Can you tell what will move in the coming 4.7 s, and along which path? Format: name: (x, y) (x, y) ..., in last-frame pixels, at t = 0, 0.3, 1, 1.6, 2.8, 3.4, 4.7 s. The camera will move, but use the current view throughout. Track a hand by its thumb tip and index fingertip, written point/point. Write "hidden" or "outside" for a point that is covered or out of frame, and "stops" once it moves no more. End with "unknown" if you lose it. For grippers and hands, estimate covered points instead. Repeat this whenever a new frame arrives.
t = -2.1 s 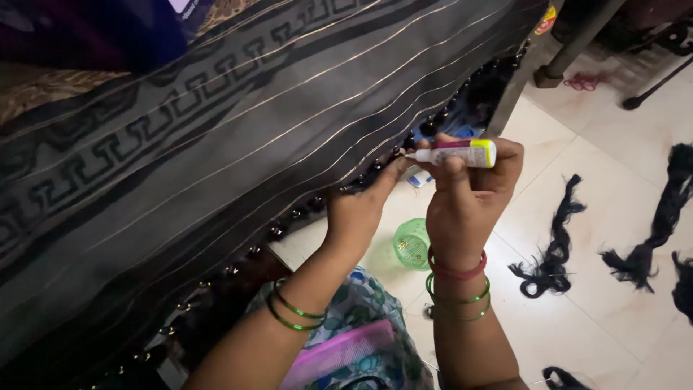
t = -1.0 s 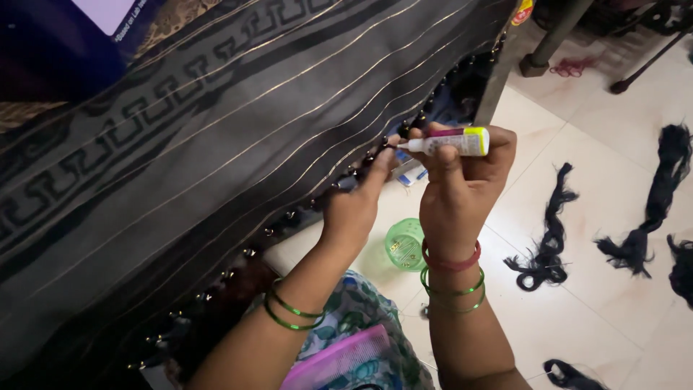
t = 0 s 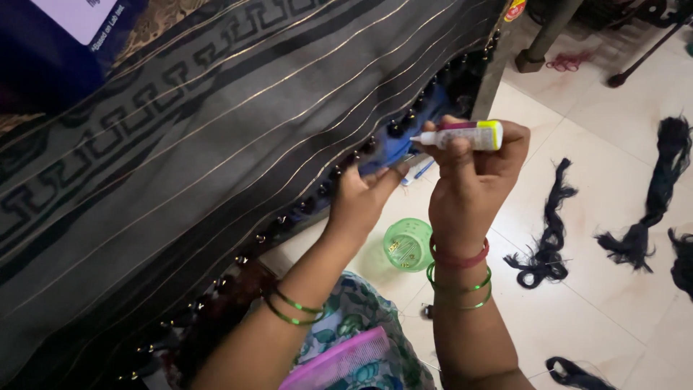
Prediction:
small glue bottle with yellow and magenta label: (468, 135) (465, 134) (466, 136) (472, 131) (477, 120) (509, 94) (513, 84)
left hand: (402, 166)/(401, 155) (397, 154)/(401, 144) (401, 160)/(406, 153) (415, 144)/(419, 131) (423, 133)/(417, 126) (439, 110)/(432, 91) (443, 102)/(450, 95)
right hand: (462, 136)/(484, 127) (461, 136)/(483, 123) (449, 138)/(480, 131) (464, 132)/(489, 124) (459, 120)/(487, 120) (501, 96)/(524, 88) (505, 84)/(526, 79)

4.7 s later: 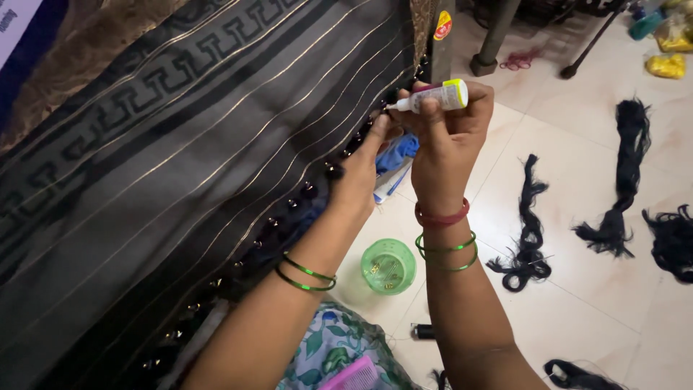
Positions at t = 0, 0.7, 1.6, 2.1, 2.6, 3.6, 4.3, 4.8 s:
small glue bottle with yellow and magenta label: (437, 96) (451, 88) (440, 93) (439, 96) (467, 76) (479, 75) (502, 59) (499, 58)
left hand: (385, 120)/(392, 112) (384, 113)/(389, 122) (387, 116)/(386, 111) (392, 119)/(385, 108) (415, 98)/(410, 82) (419, 100)/(412, 87) (439, 95)/(430, 69) (428, 88)/(429, 76)
right hand: (429, 99)/(449, 90) (446, 88)/(466, 80) (434, 94)/(454, 85) (429, 97)/(450, 89) (461, 75)/(480, 69) (470, 73)/(488, 69) (499, 57)/(518, 49) (493, 57)/(513, 50)

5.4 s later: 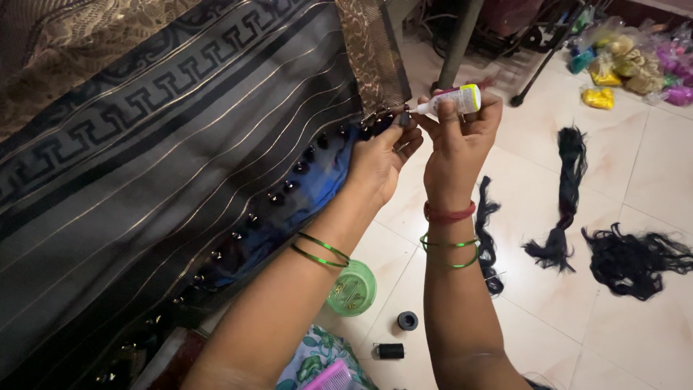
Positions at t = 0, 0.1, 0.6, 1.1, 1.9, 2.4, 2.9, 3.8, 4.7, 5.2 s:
small glue bottle with yellow and magenta label: (455, 101) (455, 102) (444, 207) (364, 274) stops
thin black thread bundle with needle: (487, 255) (487, 255) (487, 255) (487, 255) (434, 293) (425, 344) (470, 274) (465, 142) (449, 201) (449, 201)
left hand: (400, 124)/(407, 116) (400, 125)/(407, 117) (364, 212)/(363, 195) (301, 313)/(307, 305) (281, 340)/(288, 332) (279, 349)/(286, 342) (272, 350)/(281, 345) (268, 352)/(276, 347) (270, 350)/(280, 346) (273, 351)/(282, 347)
right hand: (449, 100)/(464, 97) (448, 101)/(464, 99) (430, 213)/(444, 203) (431, 254)/(440, 249) (478, 257)/(479, 251) (480, 283)/(483, 255) (445, 279)/(460, 278) (475, 170)/(478, 156) (427, 202)/(430, 196) (430, 207)/(439, 198)

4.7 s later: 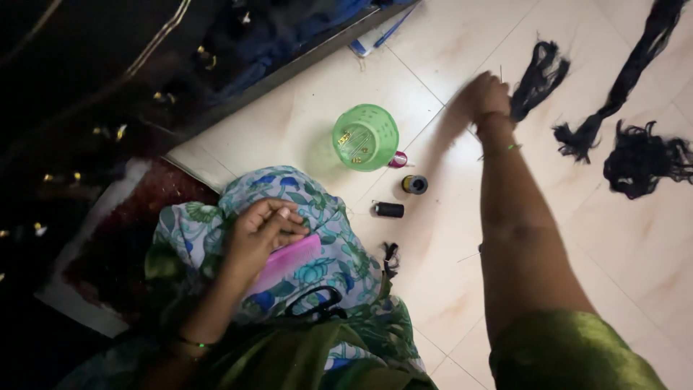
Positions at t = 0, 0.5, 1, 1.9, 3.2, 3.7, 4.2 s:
long thick black thread skein: (626, 78) (626, 78) (626, 78) (614, 118) (489, 200) stops
curled black thread bundle with needle: (515, 263) (515, 263) (515, 263) (515, 263) (504, 282) (549, 60) (491, 94)
left hand: (283, 211)/(293, 208) (285, 212)/(295, 210) (285, 208)/(293, 205) (291, 195)/(298, 193) (271, 208)/(277, 205) (265, 205)/(273, 202) (265, 201)/(272, 199)
right hand: (474, 89)/(479, 82) (473, 97)/(486, 89) (469, 146)/(469, 142) (518, 146)/(551, 133) (504, 224)/(506, 231) (525, 112)/(525, 103) (368, 250)/(367, 240)

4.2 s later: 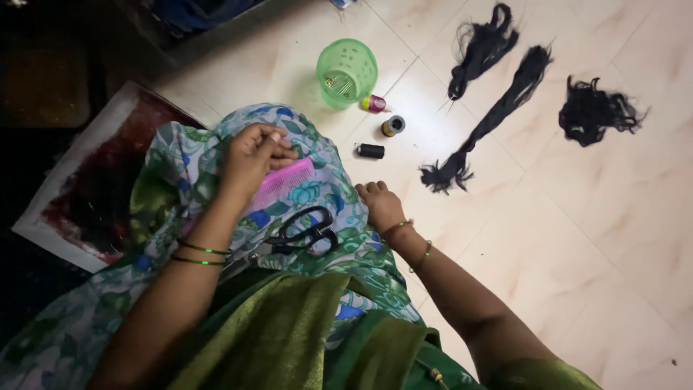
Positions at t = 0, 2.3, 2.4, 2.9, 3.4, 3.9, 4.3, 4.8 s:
long thick black thread skein: (491, 119) outside (496, 124) (200, 230) (165, 236) (178, 238) (154, 240) (174, 243)
right hand: (362, 203)/(361, 193) outside (522, 216)/(541, 218) (115, 345)/(98, 328) (84, 322)/(57, 311) (99, 311)/(40, 295) (84, 317)/(15, 331) (73, 311)/(34, 309)

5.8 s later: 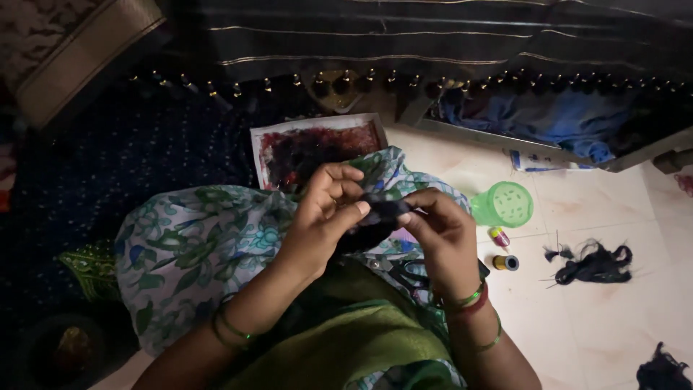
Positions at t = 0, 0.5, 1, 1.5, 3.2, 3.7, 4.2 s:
long thick black thread skein: (377, 219) (378, 217) (370, 221) (387, 226) (264, 281) (255, 285) (270, 279)
left hand: (364, 208)/(359, 178) (364, 207)/(364, 184) (354, 201)/(365, 189) (360, 206)/(372, 192) (227, 28)/outside unknown
right hand: (397, 220)/(401, 208) (403, 216)/(398, 206) (387, 227)/(388, 204) (438, 220)/(425, 197) (381, 256)/(392, 272) (373, 250)/(378, 265) (397, 261)/(396, 273)

